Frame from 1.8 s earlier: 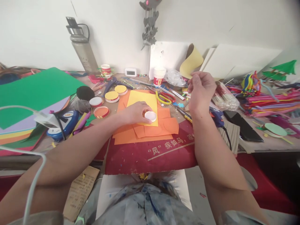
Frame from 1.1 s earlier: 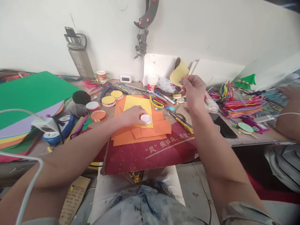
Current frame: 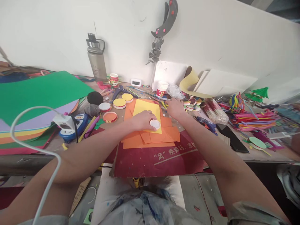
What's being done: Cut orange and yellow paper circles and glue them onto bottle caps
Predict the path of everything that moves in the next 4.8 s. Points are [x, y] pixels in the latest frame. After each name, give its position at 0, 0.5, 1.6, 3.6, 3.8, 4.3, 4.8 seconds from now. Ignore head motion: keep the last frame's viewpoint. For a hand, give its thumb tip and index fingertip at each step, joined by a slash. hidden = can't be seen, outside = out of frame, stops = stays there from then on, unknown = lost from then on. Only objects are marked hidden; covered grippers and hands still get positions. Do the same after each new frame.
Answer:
red and white pen: hidden hidden [173, 103] hidden [170, 114] [169, 116] [166, 118]
left hand: [155, 130]/[155, 124] [155, 131]/[155, 124] [157, 132]/[157, 117] [155, 129]/[152, 126] [154, 129]/[152, 126] [151, 124]/[152, 127] [150, 124]/[150, 128]

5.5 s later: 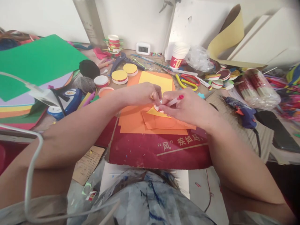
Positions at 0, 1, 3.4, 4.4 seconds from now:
red and white pen: [173, 102] [192, 82] hidden [171, 85]
right hand: [157, 107]/[163, 111] [173, 87]/[180, 91] unknown

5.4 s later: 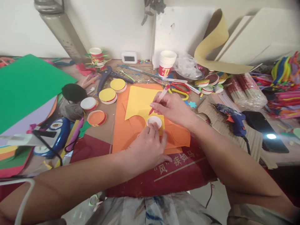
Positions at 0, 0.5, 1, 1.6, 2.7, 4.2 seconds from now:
white bottle cap with red side: [154, 122] [154, 124] [155, 123] [153, 122] [156, 120] [149, 86]
red and white pen: [160, 98] [155, 101] [150, 105] [158, 100] [180, 95] [189, 94]
left hand: [168, 160]/[161, 130] [171, 159]/[162, 131] [171, 159]/[162, 131] [166, 157]/[161, 130] [156, 123]/[158, 119] [151, 90]/[147, 84]

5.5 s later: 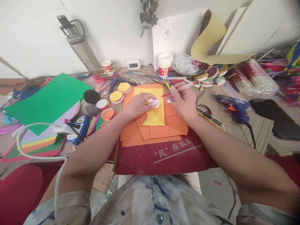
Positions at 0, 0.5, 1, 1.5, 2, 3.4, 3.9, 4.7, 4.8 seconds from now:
red and white pen: [180, 89] [179, 89] [179, 89] [179, 89] [178, 89] [171, 95] [168, 98] [166, 103] [167, 103]
left hand: [154, 106]/[156, 101] [153, 107]/[156, 101] [156, 107]/[159, 102] [157, 109]/[157, 109] [157, 108]/[157, 108] [157, 108]/[157, 108] [150, 106]/[158, 110] [148, 106]/[157, 109] [148, 106]/[157, 109]
right hand: [170, 86]/[171, 93] [169, 87]/[170, 93] [170, 87]/[171, 93] [169, 88]/[170, 94] [168, 87]/[169, 93] [165, 97]/[168, 101] [160, 101]/[165, 106] [154, 105]/[158, 110] [155, 105]/[160, 109]

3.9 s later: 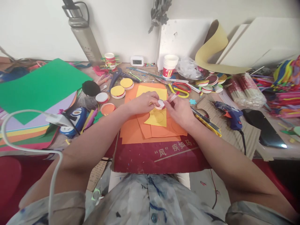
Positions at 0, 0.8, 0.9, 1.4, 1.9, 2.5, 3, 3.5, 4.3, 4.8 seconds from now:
red and white pen: [172, 99] [169, 103] [170, 103] [166, 107] [169, 104] [174, 100] [170, 103] [170, 102] [160, 89] [153, 91]
left hand: [151, 105]/[159, 110] [149, 104]/[158, 108] [149, 104]/[158, 108] [149, 104]/[157, 108] [148, 104]/[159, 108] [146, 104]/[159, 108] [149, 105]/[159, 108] [161, 113]/[163, 111] [178, 132]/[166, 115] [180, 134]/[168, 116]
right hand: [163, 101]/[167, 106] [157, 104]/[160, 109] [158, 104]/[162, 109] [156, 107]/[156, 109] unknown

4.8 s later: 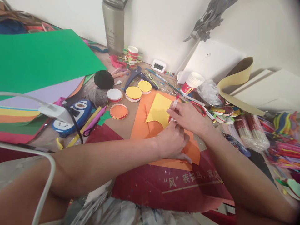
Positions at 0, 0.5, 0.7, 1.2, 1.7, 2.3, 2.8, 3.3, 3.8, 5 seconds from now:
white bottle cap with red side: [174, 121] [175, 119] [174, 120] [174, 118] [175, 117] [175, 116] [177, 94] [172, 98] hidden hidden
red and white pen: [174, 105] [177, 100] [181, 99] [189, 103] [195, 109] [227, 116] [223, 118] [224, 113] [220, 114] [220, 115]
left hand: [191, 160]/[180, 135] [192, 162]/[178, 136] [190, 160]/[177, 135] [185, 156]/[175, 133] [184, 152]/[173, 131] [175, 119]/[180, 114] [178, 99]/[174, 93] [176, 104]/[173, 97] [132, 78]/[129, 74] unknown
right hand: [168, 110]/[171, 116] [172, 102]/[175, 109] [174, 102]/[177, 108] [181, 103]/[183, 110] [187, 110]/[187, 117] [219, 105]/[206, 114] [213, 110]/[205, 113] [217, 109]/[211, 109] [214, 113]/[210, 109] [216, 114]/[210, 111]

